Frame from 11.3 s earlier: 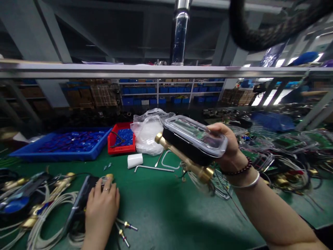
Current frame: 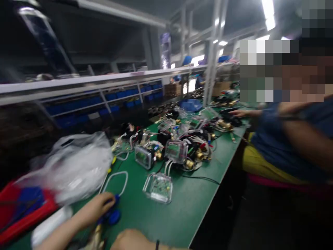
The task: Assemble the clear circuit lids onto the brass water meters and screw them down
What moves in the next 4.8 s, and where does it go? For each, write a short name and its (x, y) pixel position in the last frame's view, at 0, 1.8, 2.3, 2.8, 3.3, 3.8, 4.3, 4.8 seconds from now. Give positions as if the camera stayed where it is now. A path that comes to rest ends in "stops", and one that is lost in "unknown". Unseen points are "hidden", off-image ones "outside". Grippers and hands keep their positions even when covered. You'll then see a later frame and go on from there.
brass water meter with clear lid: (93, 240) hidden hidden outside outside outside outside outside

